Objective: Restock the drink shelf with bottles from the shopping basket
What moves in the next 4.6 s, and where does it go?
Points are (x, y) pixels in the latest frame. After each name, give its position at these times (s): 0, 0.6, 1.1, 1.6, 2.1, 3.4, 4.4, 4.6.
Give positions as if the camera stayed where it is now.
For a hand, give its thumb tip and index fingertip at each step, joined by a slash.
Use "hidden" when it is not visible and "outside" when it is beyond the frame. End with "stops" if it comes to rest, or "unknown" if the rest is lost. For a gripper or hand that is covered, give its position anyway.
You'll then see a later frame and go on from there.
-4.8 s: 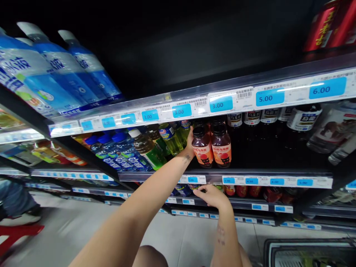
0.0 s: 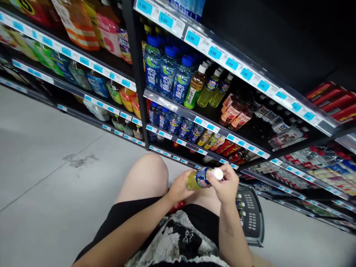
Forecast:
yellow drink bottle with blue label: (202, 178) (193, 165) (197, 167) (197, 166) (197, 166) (196, 167) (194, 170) (193, 169)
left hand: (197, 189)/(197, 170) (195, 185)/(195, 178) (195, 190)/(197, 179) (196, 191)/(198, 180) (196, 192)/(197, 181) (192, 193)/(196, 185) (186, 187)/(196, 189) (186, 186)/(196, 188)

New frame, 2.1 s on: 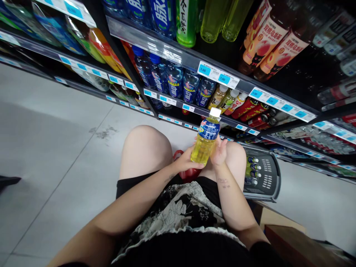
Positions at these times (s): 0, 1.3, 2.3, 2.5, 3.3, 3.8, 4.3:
left hand: (205, 168)/(207, 154) (201, 168)/(206, 158) (192, 162)/(206, 162) (193, 162)/(206, 162) (194, 161)/(207, 162) (182, 149)/(178, 148) (193, 159)/(191, 158)
right hand: (226, 138)/(205, 125) (218, 140)/(207, 125) (199, 151)/(213, 124) (199, 150)/(213, 123) (199, 150)/(205, 129) (204, 141)/(219, 127) (199, 145)/(211, 131)

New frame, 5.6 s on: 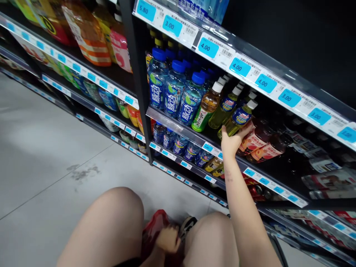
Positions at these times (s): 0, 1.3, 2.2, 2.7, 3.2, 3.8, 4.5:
yellow drink bottle with blue label: (237, 121) (242, 151) stops
yellow drink bottle with blue label: outside outside outside outside outside (236, 266) outside
left hand: (180, 242)/(179, 234) (180, 242)/(179, 236) (176, 239)/(172, 237) unknown
right hand: (225, 128)/(249, 123) (232, 195)/(231, 187) outside outside outside (239, 264)/outside outside

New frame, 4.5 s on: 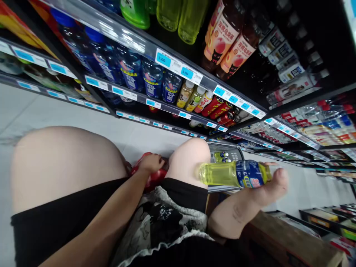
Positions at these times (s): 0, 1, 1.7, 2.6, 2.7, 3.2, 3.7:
yellow drink bottle with blue label: (236, 174) (216, 163) (223, 166) (224, 164) (223, 164) (222, 164) (216, 162)
right hand: (275, 167)/(263, 166) (205, 166)/(220, 152) (225, 174)/(232, 156) (226, 167)/(232, 151) (225, 168)/(231, 151) (223, 168)/(229, 152) (212, 164)/(222, 147)

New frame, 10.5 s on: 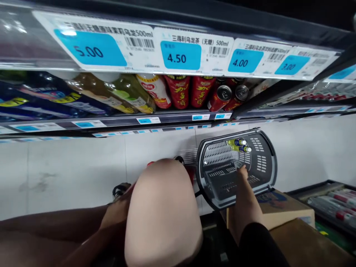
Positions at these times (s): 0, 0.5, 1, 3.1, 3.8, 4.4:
clear water bottle with blue label: (229, 172) (220, 175) (221, 187) hidden hidden outside

